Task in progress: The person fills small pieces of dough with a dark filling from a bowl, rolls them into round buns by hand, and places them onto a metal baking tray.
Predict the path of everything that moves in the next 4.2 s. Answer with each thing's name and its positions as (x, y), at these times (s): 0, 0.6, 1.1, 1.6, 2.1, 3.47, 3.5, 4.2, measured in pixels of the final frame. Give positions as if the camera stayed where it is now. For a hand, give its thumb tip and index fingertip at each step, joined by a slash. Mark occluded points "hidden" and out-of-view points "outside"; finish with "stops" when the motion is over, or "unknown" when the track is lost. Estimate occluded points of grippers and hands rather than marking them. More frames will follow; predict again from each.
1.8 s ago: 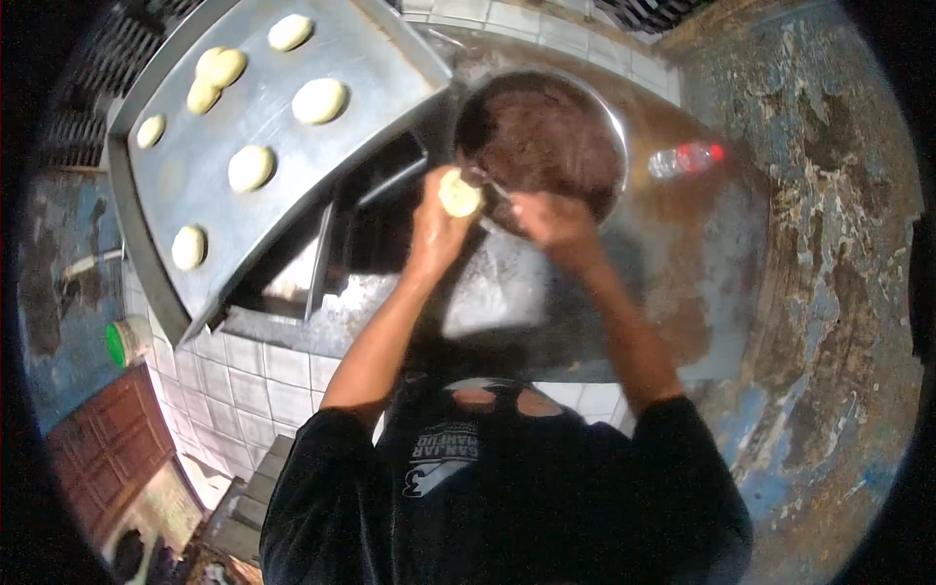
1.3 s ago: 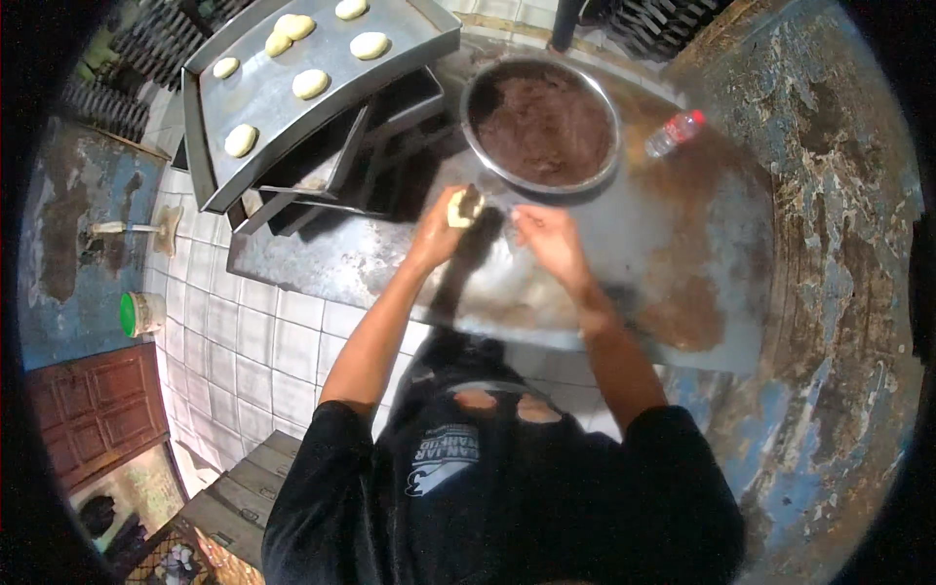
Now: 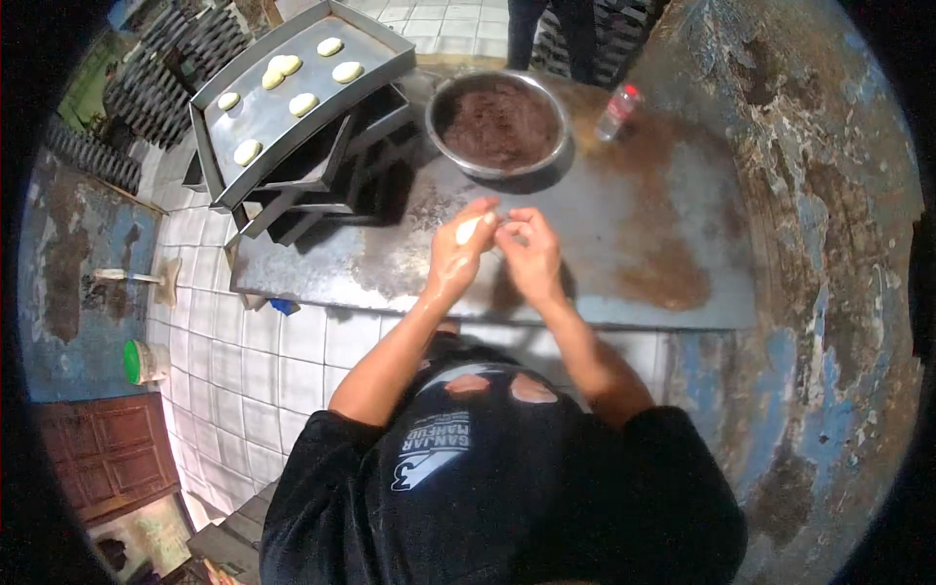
pale dough ball: (469, 230) (439, 275) (439, 341) (461, 284) (250, 172) (230, 126) stops
pale dough ball: (290, 64) (290, 64) (290, 64) (290, 64) (290, 64) (291, 67) (290, 66) (439, 210)
small dough scrap: hidden hidden (530, 298) (563, 304) stops
left hand: (498, 221)/(501, 218) (464, 266)/(444, 217) (457, 343)/(449, 350) (421, 259)/(464, 242) (254, 210)/(218, 201) (169, 149)/(168, 133) (172, 136)/(173, 121) (436, 181)/(457, 202)
right hand: (499, 234)/(510, 205) (478, 264)/(470, 237) (537, 297)/(532, 290) (441, 307)/(457, 265) (247, 154)/(252, 166) (306, 56)/(317, 57) (302, 60)/(312, 63) (442, 226)/(441, 215)

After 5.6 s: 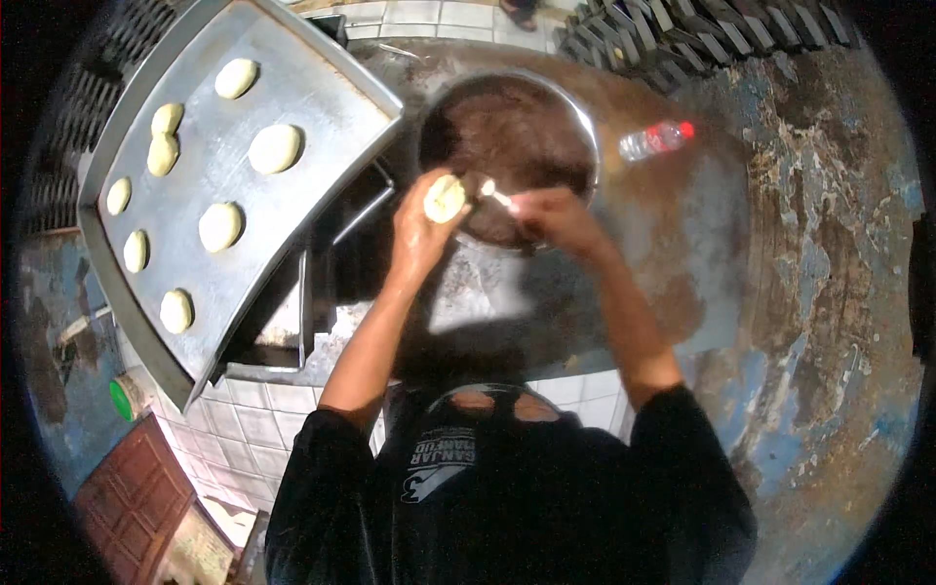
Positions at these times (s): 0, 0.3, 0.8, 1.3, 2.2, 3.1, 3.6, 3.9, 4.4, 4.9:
metal spoon: (499, 197) (489, 271) hidden hidden hidden hidden hidden hidden hidden (568, 187)
pale dough ball: (445, 197) (446, 230) (504, 365) (475, 460) (114, 194) (179, 159) stops
pale dough ball: (162, 154) (162, 154) (162, 154) (162, 154) (162, 154) (164, 143) (242, 375) (486, 388) (464, 375) (455, 265)
left hand: (467, 209)/(448, 175) (454, 233)/(443, 210) (531, 373)/(518, 343) (503, 444)/(490, 401) (153, 389)/(139, 360) (99, 327)/(89, 305) (206, 353)/(238, 333) (469, 341)/(483, 348) (478, 384)/(474, 356) (475, 283)/(467, 246)
right hand: (515, 210)/(504, 210) (505, 300)/(507, 281) (555, 379)/(562, 354) (484, 450)/(476, 441) (109, 174)/(125, 150) (144, 120)/(155, 96) (237, 386)/(220, 352) (482, 395)/(477, 378) (503, 299)/(506, 287) (575, 198)/(577, 201)

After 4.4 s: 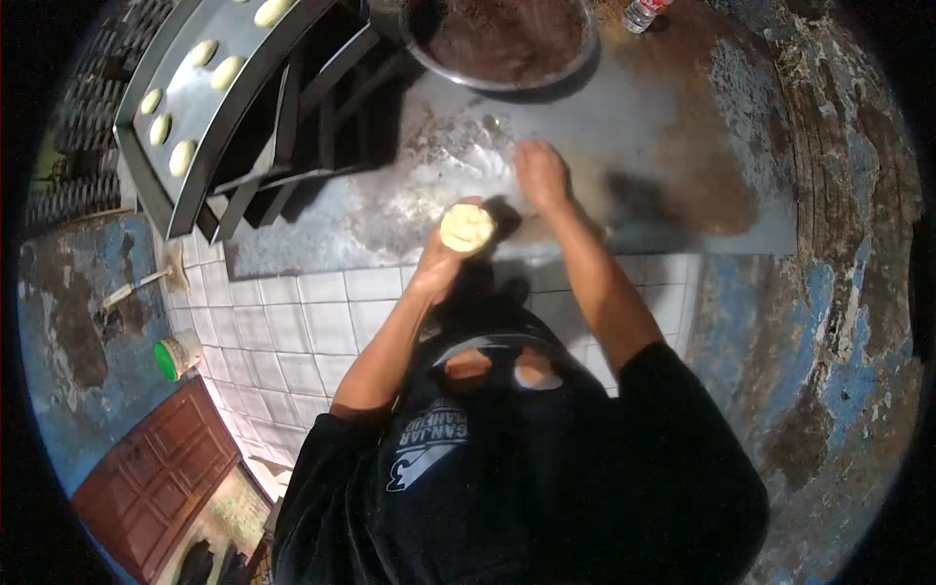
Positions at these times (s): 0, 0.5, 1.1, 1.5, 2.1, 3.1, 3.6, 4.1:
metal spoon: hidden (554, 39) (466, 125) hidden hidden hidden hidden hidden
pale dough ball: (467, 227) (435, 94) (436, 95) (478, 191) (440, 292) (251, 230) (234, 224) (234, 224)
left hand: (485, 240)/(480, 211) (459, 110)/(448, 80) (441, 100)/(426, 82) (513, 206)/(493, 171) (479, 280)/(474, 232) (185, 314)/(184, 304) (184, 252)/(178, 235) (175, 225)/(197, 201)
right hand: (513, 161)/(516, 150) (563, 46)/(568, 52) (485, 154)/(480, 135) (489, 218)/(470, 180) (452, 286)/(438, 278) (198, 44)/(214, 25) (162, 113)/(160, 103) (138, 139)/(150, 121)

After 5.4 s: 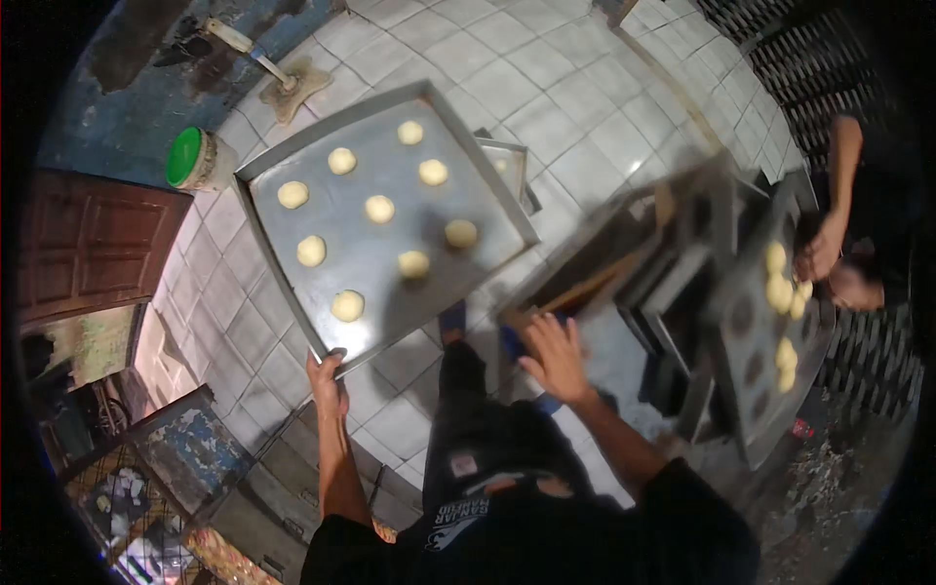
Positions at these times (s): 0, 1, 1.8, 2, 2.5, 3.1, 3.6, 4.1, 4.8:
metal spoon: hidden hidden hidden hidden hidden (728, 503) (689, 445) (701, 445) (717, 446)
metal baking tray: (380, 219) (466, 194) stops
pale dough ball: hidden hidden (797, 409) (797, 409) (777, 459) (706, 513) (703, 480) (740, 434) (713, 431)
left hand: (337, 357)/(328, 338) (433, 271)/(422, 263) (587, 485)/(593, 470) (738, 484)/(753, 468) (780, 454)/(781, 439) (710, 493)/(701, 488) (697, 499)/(711, 473) (739, 448)/(751, 420) (710, 444)/(719, 428)
right hand: (525, 360)/(532, 332) (530, 354)/(536, 339) (587, 498)/(587, 489) (802, 440)/(784, 439) (777, 472)/(784, 465) (713, 516)/(718, 506) (692, 452)/(693, 446) (741, 434)/(741, 432) (713, 464)/(722, 454)

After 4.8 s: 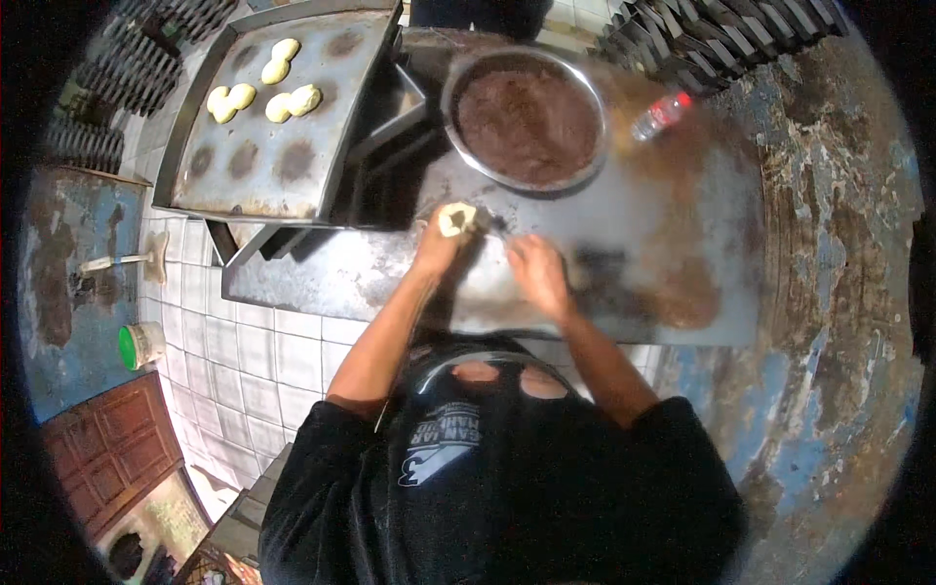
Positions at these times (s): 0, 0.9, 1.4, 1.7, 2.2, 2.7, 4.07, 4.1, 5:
metal spoon: (494, 230) (486, 264) (482, 282) (482, 282) (482, 282) (482, 282) (482, 282) (482, 282) (482, 234)
pale dough ball: (456, 219) (529, 321) (506, 367) (513, 341) (372, 300) hidden (237, 159) stops
pale dough ball: (304, 99) (304, 99) (304, 99) (304, 99) (304, 99) (304, 99) (510, 338) (497, 333) (445, 194)
left hand: (469, 235)/(466, 210) (547, 341)/(546, 301) (531, 364)/(524, 369) (537, 350)/(511, 291) (327, 301)/(362, 255) (197, 291)/(189, 276) (477, 332)/(481, 325) (475, 340)/(476, 331) (461, 208)/(452, 174)
right hand: (514, 255)/(518, 233) (543, 330)/(540, 320) (585, 321)/(591, 314) (530, 339)/(528, 313) (352, 326)/(356, 289) (240, 166)/(241, 138) (511, 344)/(504, 342) (506, 341)/(501, 342) (534, 181)/(541, 186)

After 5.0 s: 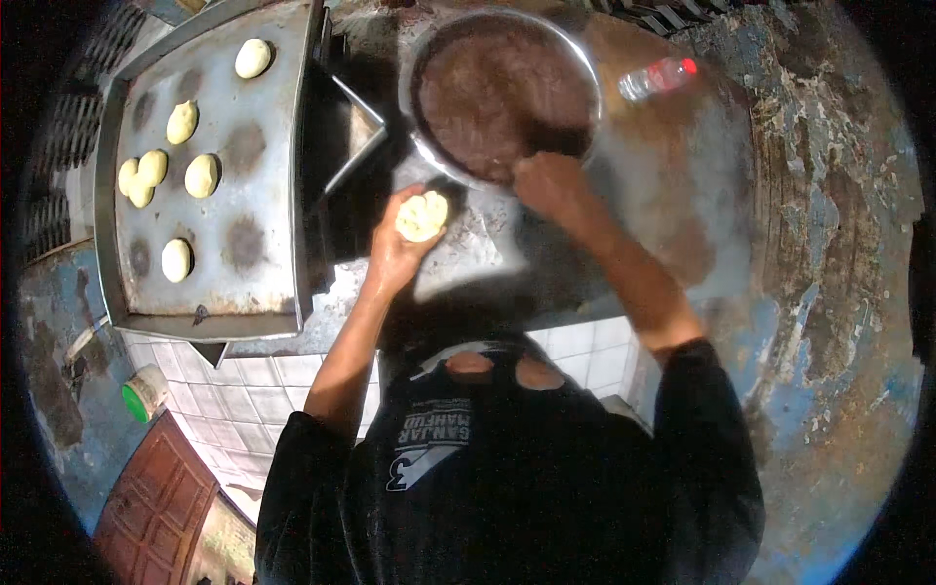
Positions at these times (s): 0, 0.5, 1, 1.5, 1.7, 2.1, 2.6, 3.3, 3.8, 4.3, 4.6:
metal spoon: (471, 250) (467, 221) hidden hidden hidden hidden hidden hidden (499, 323) (486, 216) (485, 169)
pale dough ball: (421, 216) (448, 192) (474, 293) (490, 354) (436, 395) (274, 402) (199, 339) (136, 264) stops
pale dough ball: (202, 174) (202, 174) (202, 174) (202, 174) (202, 174) (202, 174) (202, 174) (269, 342) (485, 356) (455, 301) (414, 244)
left hand: (444, 231)/(425, 191) (457, 191)/(432, 172) (503, 312)/(480, 279) (522, 371)/(503, 327) (478, 398)/(473, 359) (233, 425)/(232, 369) (201, 395)/(190, 379) (229, 393)/(237, 364) (463, 356)/(476, 334) (476, 322)/(468, 285) (441, 257)/(423, 224)
right hand: (519, 177)/(527, 178) (479, 256)/(478, 236) (496, 322)/(475, 305) (522, 362)/(512, 348) (461, 423)/(444, 415) (245, 410)/(240, 407) (152, 248)/(139, 218) (250, 391)/(228, 370) (506, 391)/(498, 373) (493, 238)/(497, 227) (502, 196)/(507, 196)

